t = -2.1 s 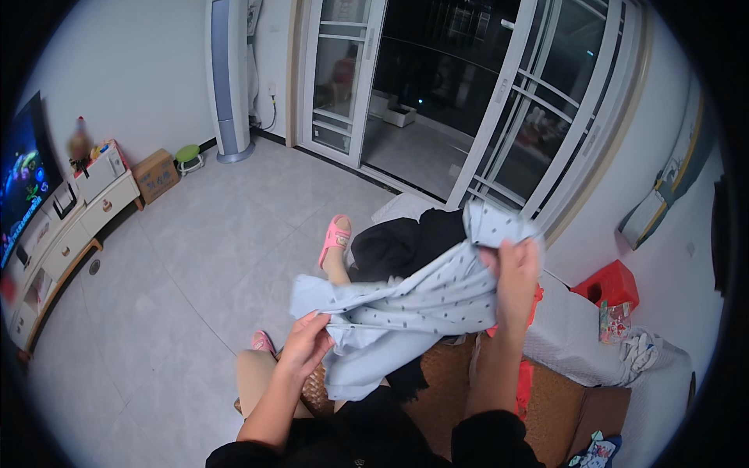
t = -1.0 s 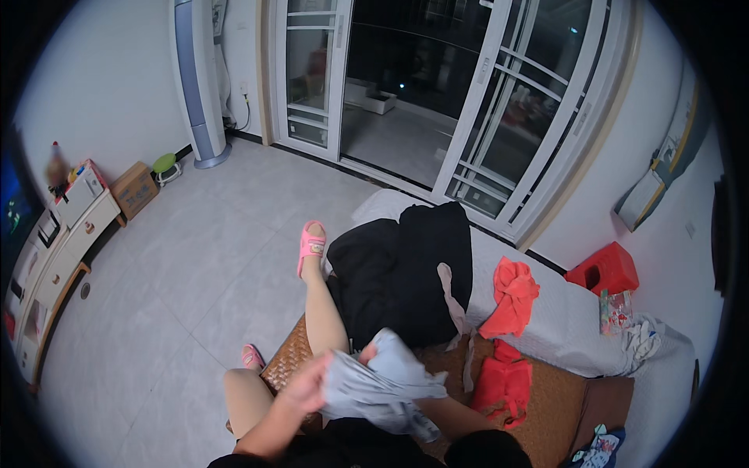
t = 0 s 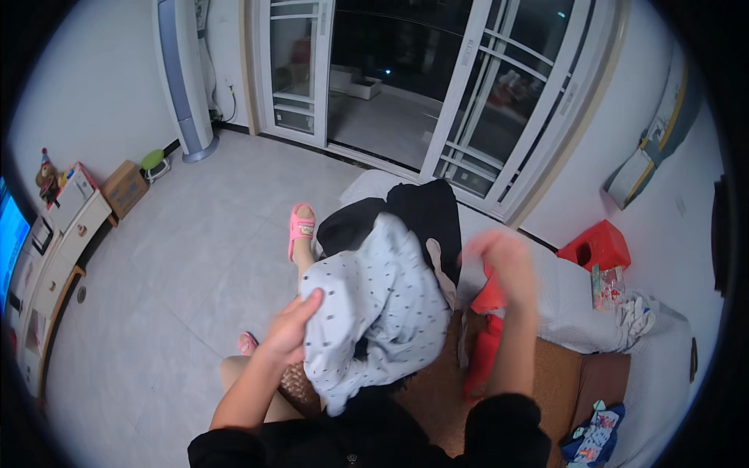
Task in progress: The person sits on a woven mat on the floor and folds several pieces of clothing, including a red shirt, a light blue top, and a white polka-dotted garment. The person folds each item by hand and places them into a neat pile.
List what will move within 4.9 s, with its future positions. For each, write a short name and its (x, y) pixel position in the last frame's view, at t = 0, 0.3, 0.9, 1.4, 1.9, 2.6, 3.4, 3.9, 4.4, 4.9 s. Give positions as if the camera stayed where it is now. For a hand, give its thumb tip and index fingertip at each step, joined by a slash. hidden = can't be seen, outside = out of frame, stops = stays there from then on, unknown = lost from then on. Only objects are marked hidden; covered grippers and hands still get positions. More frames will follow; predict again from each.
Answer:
pale blue polka-dot shirt: (374, 310) (380, 357) (406, 342) (404, 345) (371, 347) (319, 334) (367, 380) (398, 355) (333, 283) (360, 385)
left hand: (317, 291)/(336, 287) (459, 406)/(443, 409) (322, 329)/(302, 293) (349, 323)/(347, 299) (353, 361)/(356, 352) (253, 378)/(262, 314) (352, 342)/(370, 309) (346, 357)/(317, 350) (118, 184)/(95, 157) (251, 380)/(252, 361)
right hand: (482, 250)/(474, 253) (352, 348)/(343, 349) (358, 318)/(349, 314) (362, 307)/(354, 297) (306, 317)/(302, 310) (395, 297)/(397, 278) (447, 364)/(453, 339) (510, 283)/(510, 275) (551, 166)/(529, 156) (476, 305)/(471, 307)

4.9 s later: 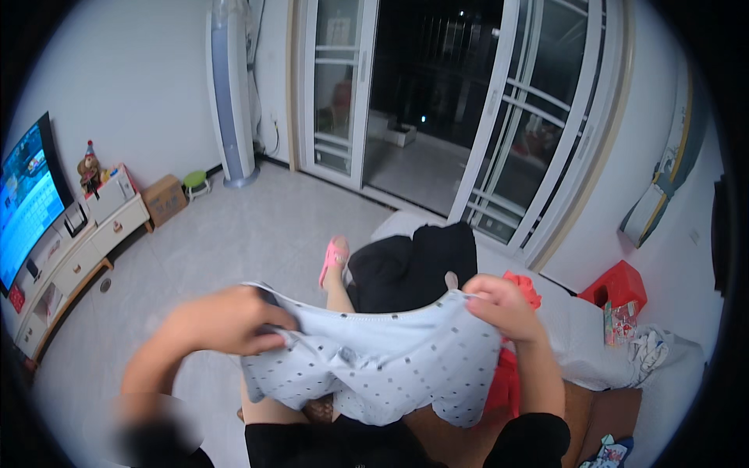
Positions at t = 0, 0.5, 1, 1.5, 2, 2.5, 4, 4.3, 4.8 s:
pale blue polka-dot shirt: (372, 357) (356, 397) (361, 388) (366, 394) (364, 398) (370, 389) stops
left hand: (284, 344)/(287, 330) (333, 381)/(327, 376) (345, 368)/(349, 356) (362, 395)/(365, 394) (351, 392)/(358, 391) (388, 374)/(387, 362) (359, 387)/(365, 376) (337, 384)/(345, 375) (343, 367)/(334, 362)
right hand: (469, 301)/(465, 304) (374, 372)/(370, 369) (374, 368)/(372, 365) (385, 374)/(387, 377) (392, 364)/(394, 363) (404, 342)/(410, 354) (415, 359)/(417, 354) (423, 349)/(426, 348) (420, 363)/(423, 356)

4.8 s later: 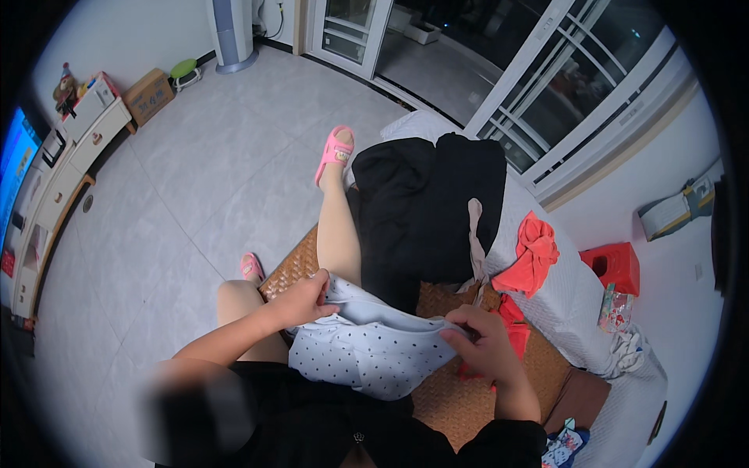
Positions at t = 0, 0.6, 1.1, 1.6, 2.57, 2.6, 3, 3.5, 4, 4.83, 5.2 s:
pale blue polka-dot shirt: (369, 345) (423, 301) (528, 401) (524, 380) (440, 373) (438, 372) (418, 371) (419, 376) (420, 393) outside (493, 425)
left hand: (337, 305)/(325, 298) (270, 174)/(272, 153) (490, 297)/(550, 187) (469, 383)/(453, 323) (438, 345)/(441, 320) (438, 345)/(439, 319) (415, 339)/(424, 314) (359, 323)/(351, 316) (410, 333)/(404, 308) unknown
right hand: (442, 336)/(446, 326) (599, 269)/(603, 254) unknown

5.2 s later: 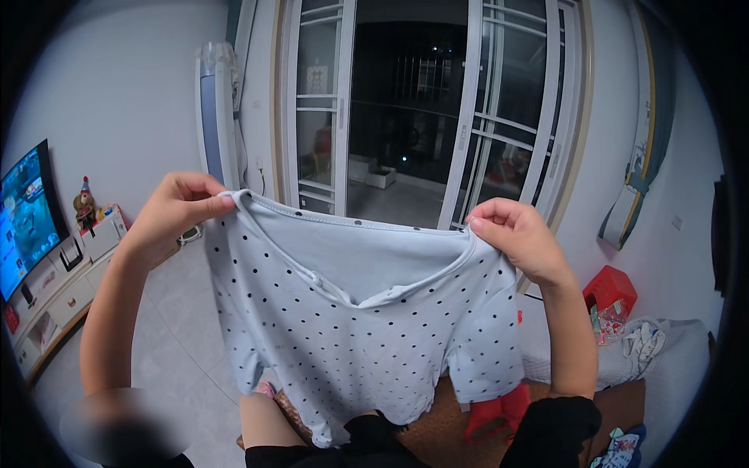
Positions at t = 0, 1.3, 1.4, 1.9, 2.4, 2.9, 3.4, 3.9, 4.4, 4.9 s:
pale blue polka-dot shirt: (357, 318) (381, 360) (391, 358) (358, 300) (339, 304) (359, 314) (347, 344) (345, 354) (378, 298) (376, 253)
left hand: (231, 198)/(229, 205) (391, 295)/(398, 288) (399, 296)/(406, 292) (316, 217)/(325, 213) (299, 219)/(307, 214) (287, 249)/(291, 245) (278, 290)/(281, 286) (291, 319)/(291, 313) (273, 267)/(280, 253) (270, 162)/(277, 147)
right hand: (473, 225)/(467, 217) (406, 296)/(410, 287) (401, 293)/(407, 283) (389, 370)/(378, 386) (374, 352)/(368, 357) (426, 329)/(429, 315) (393, 413)/(387, 399) (377, 380)/(375, 371) (437, 296)/(439, 289) (474, 244)/(471, 229)

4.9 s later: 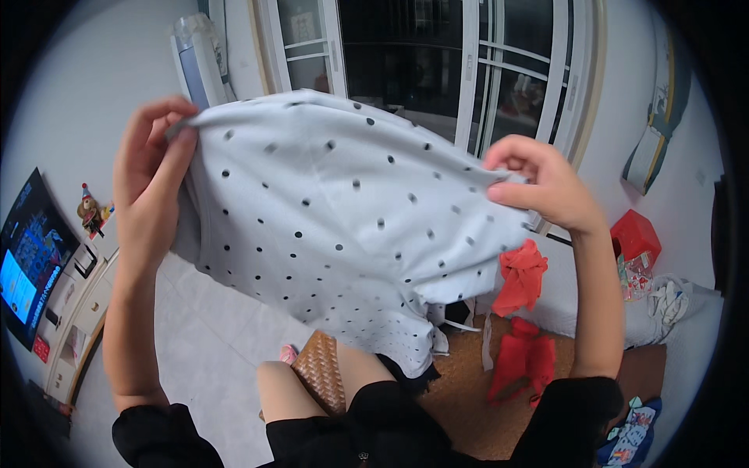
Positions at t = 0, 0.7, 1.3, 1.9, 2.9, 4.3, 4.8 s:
pale blue polka-dot shirt: (345, 222) (290, 228) (338, 347) (350, 346) (345, 331) stops
left hand: (188, 130)/(193, 108) (212, 118)/(218, 111) (309, 419)/(320, 414) (395, 395)/(395, 379) (364, 377)/(360, 365) (348, 381)/(366, 379) (343, 384)/(355, 382)
right hand: (491, 194)/(486, 172) (375, 165)/(369, 157) (414, 369)/(407, 374) (409, 366)/(401, 369) (378, 357)/(365, 351) (350, 358)/(355, 349) (347, 355)/(352, 347)

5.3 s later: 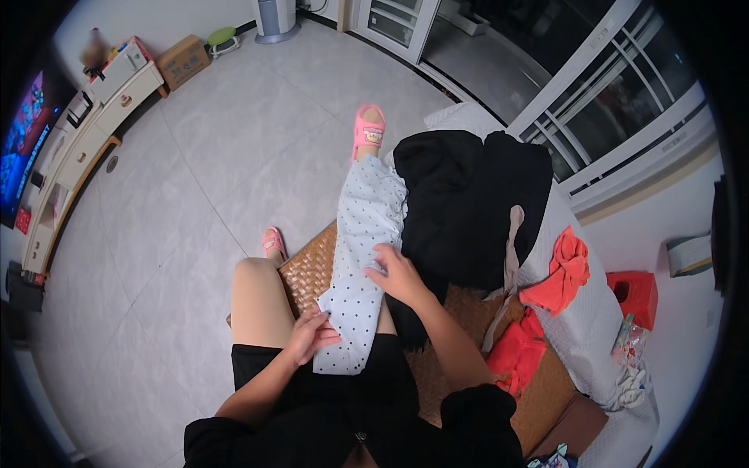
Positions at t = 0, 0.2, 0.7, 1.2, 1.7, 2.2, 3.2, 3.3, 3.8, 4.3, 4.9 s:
pale blue polka-dot shirt: (363, 263) (363, 264) (364, 259) (367, 230) (366, 287) (365, 284) (372, 296) (375, 291) (371, 292) (372, 299) (380, 328)
left hand: (325, 316)/(332, 311) (299, 314)/(306, 299) (314, 311)/(336, 300) (339, 271)/(336, 260) (325, 326)/(334, 322) (304, 316)/(316, 300) (335, 297)/(345, 296) (342, 296)/(346, 285) (321, 324)/(321, 316) (312, 327)/(310, 329) (332, 301)/(341, 302)
right hand: (371, 269)/(377, 257) (390, 298)/(384, 289) (355, 332)/(340, 322) (386, 241)/(366, 256) (387, 323)/(376, 325) (414, 312)/(413, 295) (397, 322)/(394, 311) (400, 308)/(399, 299) (394, 329)/(412, 324) (412, 336)/(414, 333) (353, 339)/(350, 323)

